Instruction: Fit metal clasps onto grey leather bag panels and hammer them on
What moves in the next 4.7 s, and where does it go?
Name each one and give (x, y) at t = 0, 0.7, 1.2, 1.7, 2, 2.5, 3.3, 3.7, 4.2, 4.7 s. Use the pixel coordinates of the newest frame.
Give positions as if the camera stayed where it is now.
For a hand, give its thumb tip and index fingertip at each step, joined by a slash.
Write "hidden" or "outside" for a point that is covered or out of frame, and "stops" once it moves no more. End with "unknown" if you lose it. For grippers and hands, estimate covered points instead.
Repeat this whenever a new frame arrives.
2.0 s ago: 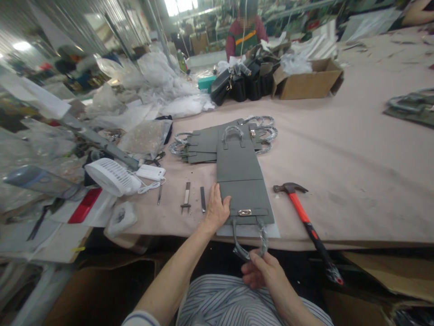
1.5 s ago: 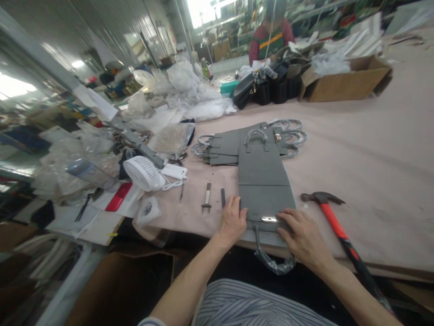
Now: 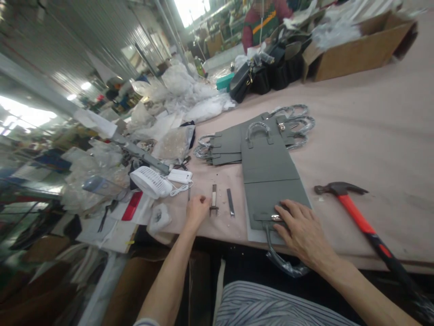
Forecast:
two-pronged metal punch: (214, 198) (214, 199) (232, 206) (235, 211) (231, 218) (230, 217) (238, 209) (245, 212) (247, 208) (257, 210)
left hand: (209, 199)/(209, 201) (225, 203)/(222, 206) (243, 211)/(240, 207) (246, 216)/(246, 214) (245, 219)/(243, 217) (245, 221)/(243, 218) (251, 213)/(250, 212) (256, 216)/(255, 215) (258, 212)/(259, 212) (262, 214)/(262, 214)

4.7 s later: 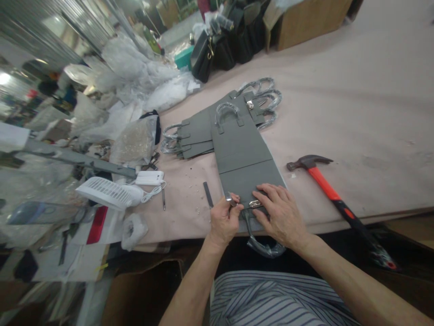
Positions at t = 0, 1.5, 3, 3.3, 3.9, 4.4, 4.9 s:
red and black claw hammer: (336, 197) (336, 197) (333, 210) (317, 217) (384, 217) (352, 195) (347, 200)
two-pronged metal punch: (233, 202) (224, 205) (233, 203) (234, 201) (234, 199) (235, 203) (233, 204)
right hand: (256, 208)/(252, 195) (255, 209)/(253, 196) (318, 200)/(326, 208) (303, 229)/(319, 235) (325, 245)/(325, 241) (344, 189)/(351, 204) (281, 202)/(273, 196)

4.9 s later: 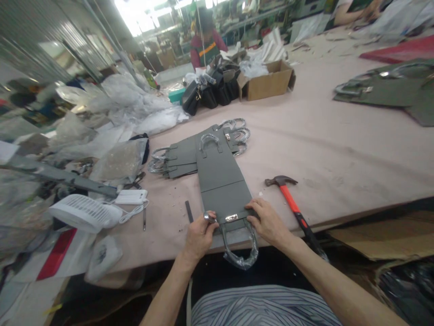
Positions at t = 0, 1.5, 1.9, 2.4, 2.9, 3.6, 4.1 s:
two-pronged metal punch: (211, 218) (238, 204) (243, 206) (243, 202) (244, 204) (247, 207) (248, 207)
grey strap with metal clasp: (231, 217) (255, 210) (256, 211) (256, 212) (256, 213) hidden hidden
left hand: (213, 222)/(215, 218) (245, 211)/(245, 208) (246, 211)/(249, 209) (246, 209)/(248, 208) (247, 211)/(249, 208) stops
right hand: (250, 215)/(244, 210) (257, 217)/(255, 212) (258, 217)/(255, 212) (258, 217)/(255, 212) (257, 218)/(255, 213) (298, 214)/(297, 210) (298, 220)/(297, 214)

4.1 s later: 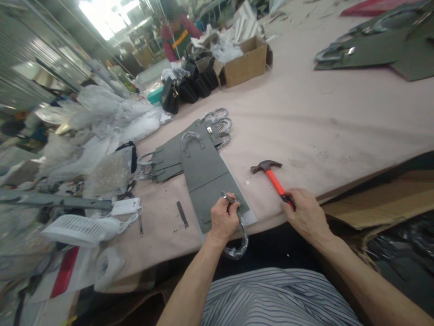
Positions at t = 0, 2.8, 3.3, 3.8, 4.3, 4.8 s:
red and black claw hammer: (285, 197) hidden (278, 183) stops
two-pronged metal punch: (229, 198) hidden (152, 201) (153, 218) stops
grey strap with metal clasp: hidden hidden (221, 209) (222, 210) (245, 216) hidden

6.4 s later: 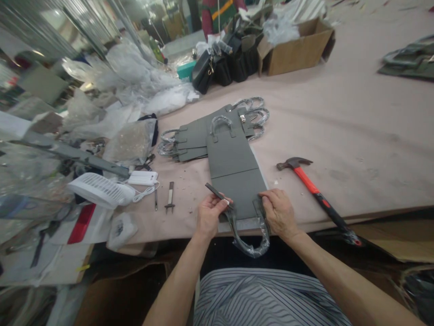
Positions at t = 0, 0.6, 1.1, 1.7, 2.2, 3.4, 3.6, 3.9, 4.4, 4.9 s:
flat dark metal chisel: (218, 194) (227, 203) (230, 205) (231, 205) (233, 209) (234, 206) (233, 204) (227, 200) (228, 204) (228, 208)
left hand: (227, 199)/(221, 196) (234, 206)/(235, 203) (235, 208)/(235, 204) (236, 206)/(238, 205) (237, 208)/(240, 206) (239, 207)/(242, 206) (238, 205)/(239, 205) (236, 198)/(232, 195) (233, 206)/(234, 203) (236, 209)/(233, 205)
right hand: (265, 197)/(258, 197) (264, 197)/(257, 197) (264, 197)/(258, 197) (264, 197)/(258, 198) (264, 197)/(258, 198) (312, 196)/(315, 190) (312, 197)/(316, 191) (313, 192)/(317, 191) stops

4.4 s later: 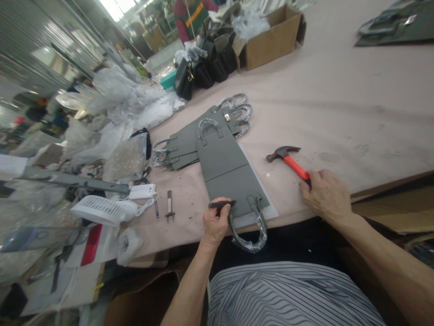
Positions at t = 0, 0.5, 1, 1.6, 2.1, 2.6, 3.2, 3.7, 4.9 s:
red and black claw hammer: (309, 179) (308, 180) (308, 179) (309, 179) (309, 178) (305, 186) (280, 214) (316, 211) (297, 185)
flat dark metal chisel: (222, 204) (221, 208) (223, 209) (227, 209) (230, 206) (231, 203) (233, 200) (235, 199) (225, 203)
left hand: (226, 205)/(228, 202) (229, 207)/(226, 205) (230, 209)/(229, 205) (232, 208)/(233, 204) (233, 206)/(235, 203) (234, 205)/(236, 203) (235, 205)/(237, 205) (236, 205)/(238, 204) (229, 204)/(231, 202)
right hand: (303, 179)/(309, 177) (303, 180)/(309, 177) (303, 180)/(309, 177) (303, 179)/(310, 177) (304, 179)/(309, 177) (297, 184)/(300, 187) (274, 213)/(291, 220) (283, 212)/(290, 217) (252, 203)/(246, 195)

